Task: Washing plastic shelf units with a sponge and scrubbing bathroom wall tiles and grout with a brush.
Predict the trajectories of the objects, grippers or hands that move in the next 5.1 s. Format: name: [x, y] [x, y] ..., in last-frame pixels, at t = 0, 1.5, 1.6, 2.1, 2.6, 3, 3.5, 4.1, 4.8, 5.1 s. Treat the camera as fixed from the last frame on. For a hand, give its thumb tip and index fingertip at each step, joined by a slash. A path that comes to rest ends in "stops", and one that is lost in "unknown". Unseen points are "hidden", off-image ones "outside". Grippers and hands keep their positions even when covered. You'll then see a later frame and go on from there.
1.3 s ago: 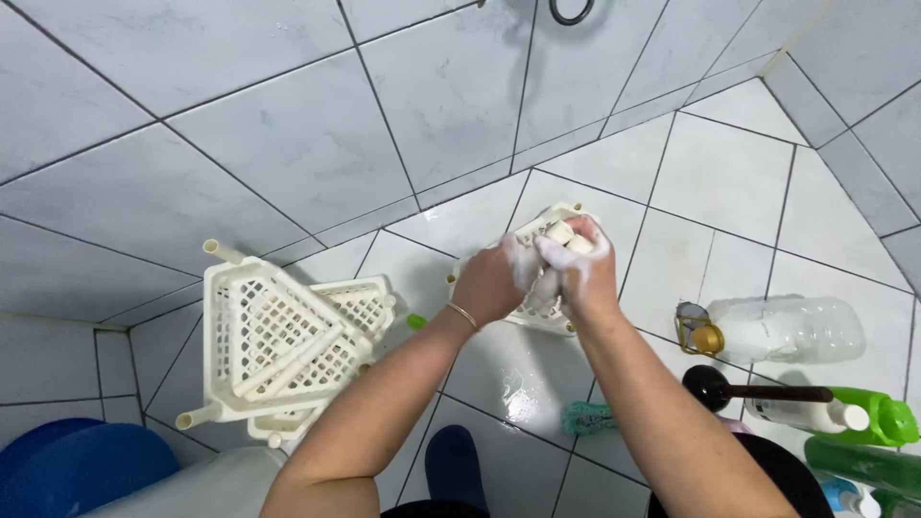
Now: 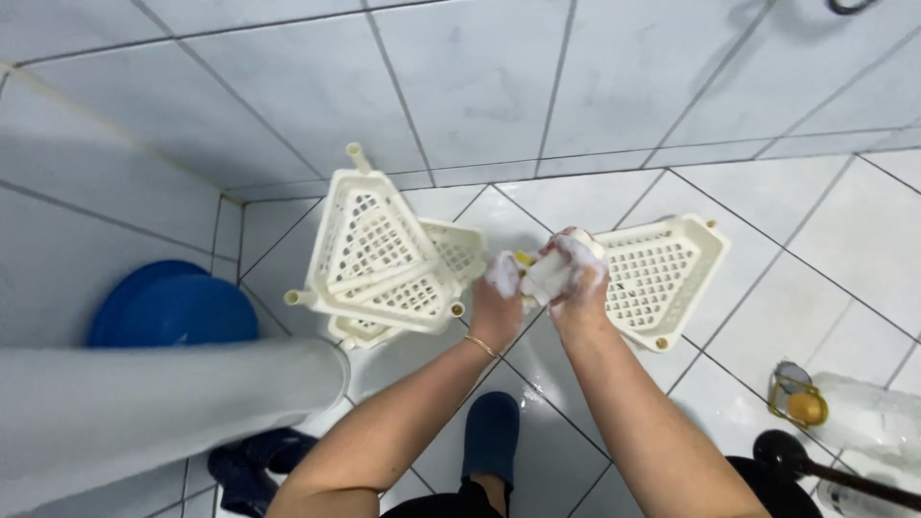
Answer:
cream triangular plastic shelf basket: [651, 281] [651, 281] [651, 281] [640, 269] [639, 267] [628, 269] [642, 266] [639, 269] [722, 254] [794, 263]
yellow and black sponge: [524, 265] [622, 303] [685, 326] [723, 254] [669, 342] [670, 240] [579, 300] [610, 302] [723, 235] [835, 197]
bunch of short cream plastic tubes: [551, 273] [451, 298] stops
left hand: [521, 279]/[514, 269] [587, 326]/[564, 283] [598, 347]/[586, 314] [634, 340]/[617, 344] [629, 340]/[618, 346] [631, 346]/[617, 353] [640, 342]/[635, 344] [635, 344]/[630, 349] [647, 220]/[645, 226] [677, 193]/[674, 181]
right hand: [556, 243]/[557, 243] [612, 299]/[623, 295] [680, 322]/[693, 319] [728, 270]/[735, 252] [687, 344]/[677, 335] [675, 258]/[676, 243] [591, 299]/[586, 300] [620, 313]/[616, 312] [738, 258]/[755, 245] [804, 242]/[822, 240]

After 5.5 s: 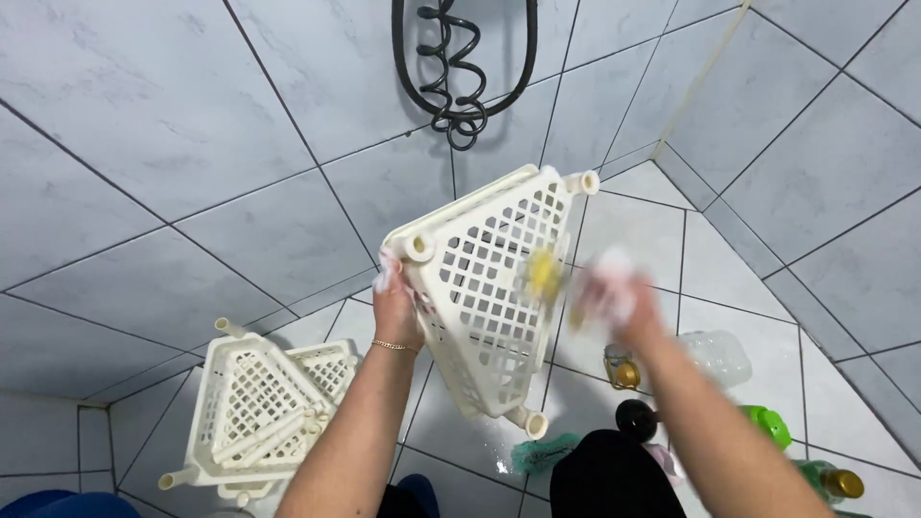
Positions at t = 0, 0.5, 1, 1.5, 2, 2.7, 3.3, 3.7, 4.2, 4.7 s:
cream triangular plastic shelf basket: [486, 288] [452, 273] [441, 251] [479, 270] [496, 278] [498, 270] [500, 299] [508, 302] [516, 300] [517, 300]
yellow and black sponge: [547, 276] [544, 381] [516, 294] [560, 197] [439, 268] [456, 330] [495, 268] [489, 269] [486, 295] [494, 320]
left hand: [396, 257]/[420, 258] [348, 261]/[376, 251] [351, 255]/[367, 243] [385, 255]/[399, 246] [402, 257]/[414, 251] [395, 257]/[414, 249] [408, 263]/[427, 262] [422, 254]/[447, 257] [416, 258]/[436, 260] [420, 256]/[440, 265]
right hand: [600, 273]/[578, 283] [538, 376]/[535, 368] [515, 294]/[523, 304] [564, 190]/[579, 179] [468, 281]/[449, 254] [490, 346]/[459, 336] [492, 302]/[493, 258] [493, 322]/[474, 296] [499, 324]/[476, 303] [513, 345]/[488, 326]

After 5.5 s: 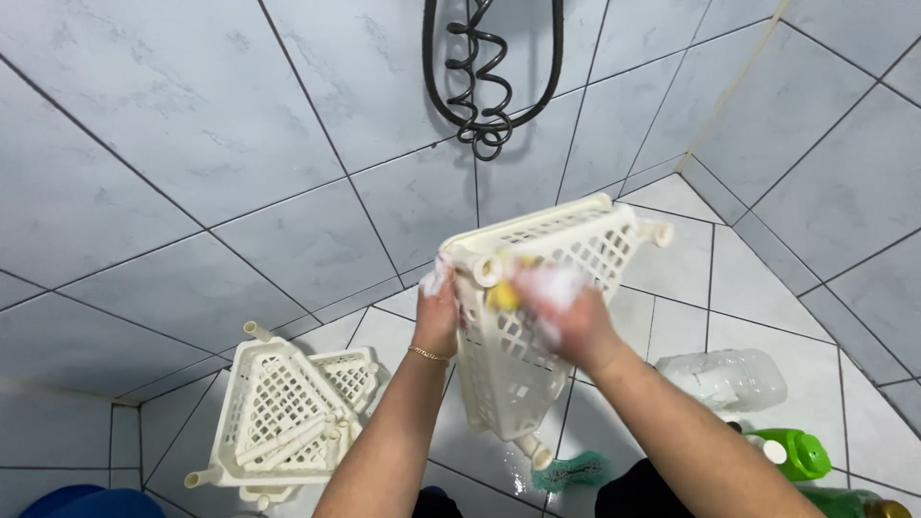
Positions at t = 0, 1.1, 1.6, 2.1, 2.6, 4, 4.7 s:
cream triangular plastic shelf basket: [535, 309] [532, 275] [542, 283] [542, 289] [548, 292] [512, 298] [505, 325]
yellow and black sponge: [509, 289] [525, 283] [524, 294] [615, 242] [620, 243] [512, 386] [525, 429]
left hand: [448, 270]/[462, 271] [479, 296]/[469, 308] [483, 298]/[472, 311] [489, 302]/[475, 321] [496, 299]/[486, 316] [474, 259]/[492, 253] [471, 248]/[480, 258]
right hand: [527, 307]/[513, 277] [545, 303]/[524, 277] [540, 311]/[525, 277] [619, 244]/[618, 240] [628, 254]/[622, 239] [509, 408]/[506, 393] [544, 454]/[528, 441]

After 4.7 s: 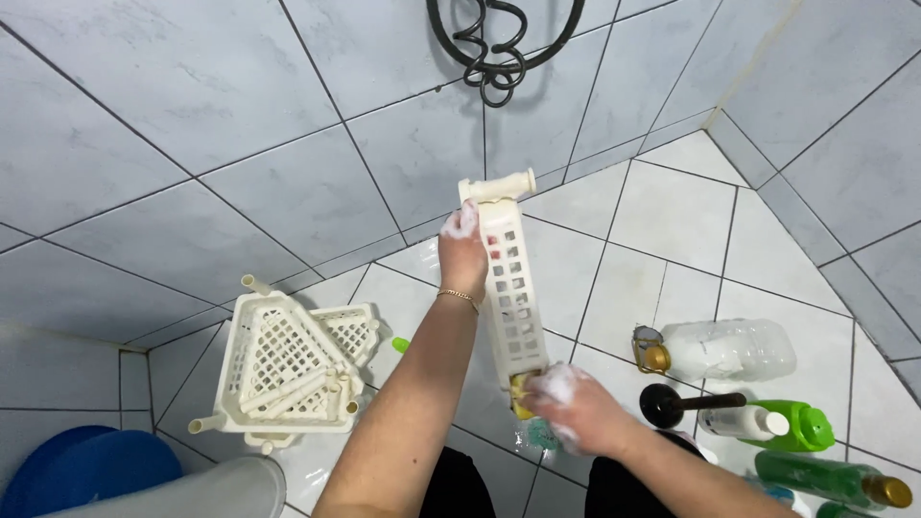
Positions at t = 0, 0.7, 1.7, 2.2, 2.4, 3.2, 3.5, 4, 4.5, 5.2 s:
cream triangular plastic shelf basket: [509, 288] [534, 285] [534, 297] [516, 305] [526, 292] [534, 313] [541, 301] [524, 252] [516, 241] [485, 231]
yellow and black sponge: [525, 393] hidden [572, 248] [536, 284] [555, 323] [587, 277] [534, 280] [547, 349] [520, 280] [578, 283]
left hand: [477, 205]/[487, 217] [500, 223]/[502, 225] [496, 254]/[492, 281] [500, 251]/[498, 275] [494, 249]/[496, 266] [486, 237]/[497, 247] [505, 224]/[517, 234] [439, 207]/[454, 214] [424, 208]/[443, 210] [387, 221]/[409, 214]
right hand: [543, 418]/[528, 405] [497, 380]/[508, 364] [576, 262]/[572, 245] [533, 307]/[530, 282] [570, 319]/[568, 301] [590, 299]/[601, 264] [539, 310]/[531, 275] [550, 349]/[546, 345] [517, 299]/[523, 283] [587, 269]/[596, 268]

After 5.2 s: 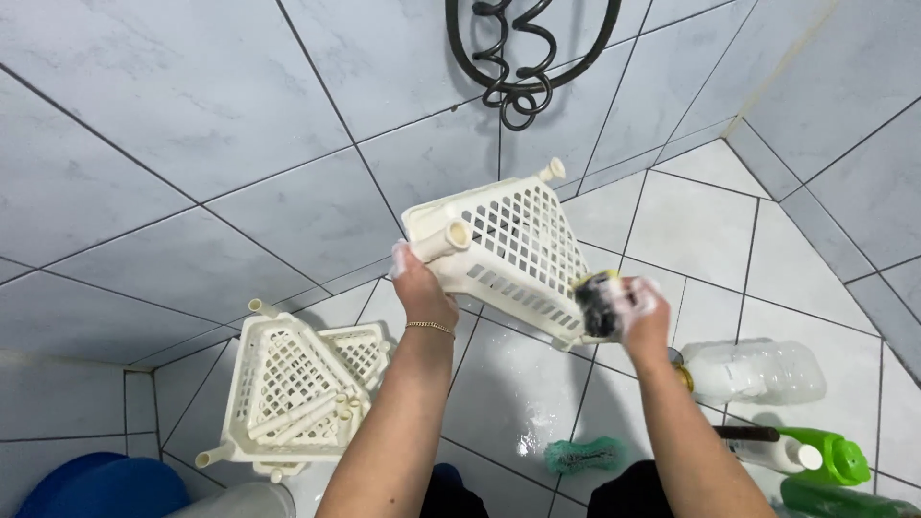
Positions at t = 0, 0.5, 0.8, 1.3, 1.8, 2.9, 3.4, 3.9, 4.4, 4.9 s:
cream triangular plastic shelf basket: [504, 256] [467, 305] [216, 349] [178, 410] [190, 416] [267, 351] [460, 272] [644, 219] [729, 209] [729, 209]
cream plastic shelf basket with long legs: [292, 391] [292, 391] [292, 391] [292, 391] [292, 391] [349, 399] [512, 318] [676, 265] [728, 252] [728, 252]
cream plastic shelf basket: [357, 357] [357, 357] [357, 357] [357, 357] [357, 357] [389, 326] [459, 337] [587, 244] [639, 233] [639, 233]
yellow and black sponge: [599, 305] [531, 290] [551, 303] [531, 320] [527, 326] [571, 353] [644, 367] [743, 384] [761, 373] [774, 269]
small green oval piece: [417, 361] [417, 361] [417, 361] [417, 361] [417, 361] [417, 361] [417, 361] [417, 361] [445, 354] [469, 347]
left hand: [402, 247]/[424, 239] [416, 253]/[430, 253] [251, 336]/[243, 366] [355, 367]/[341, 384] [340, 394]/[333, 385] [302, 411]/[285, 387] [453, 343]/[451, 330] [587, 310]/[585, 289] [447, 353]/[438, 358] [468, 353]/[463, 355]
right hand: [608, 292]/[617, 290] [540, 260]/[545, 262] [570, 271]/[573, 274] [550, 287]/[554, 293] [545, 298]/[551, 301] [597, 365]/[588, 339] [661, 369]/[675, 354] [766, 384]/[768, 391] [785, 370]/[780, 374] [794, 266]/[791, 271]

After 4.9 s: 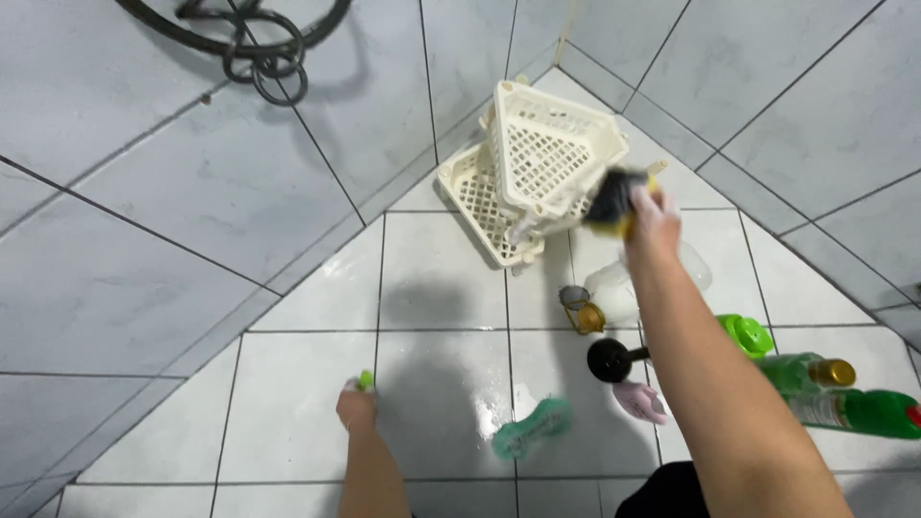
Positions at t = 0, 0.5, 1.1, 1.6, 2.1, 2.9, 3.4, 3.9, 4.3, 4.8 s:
yellow and black sponge: [619, 201] [579, 132] [579, 132] [579, 132] [579, 132] hidden hidden hidden hidden hidden
small green oval piece: [366, 380] [491, 230] hidden hidden [505, 213] stops
left hand: [369, 385]/[365, 389] [482, 239]/[474, 230] [354, 119]/[365, 118] outside/[43, 36] unknown
right hand: [637, 190]/[636, 194] [608, 201]/[620, 190] [548, 124]/[540, 136] outside outside unknown

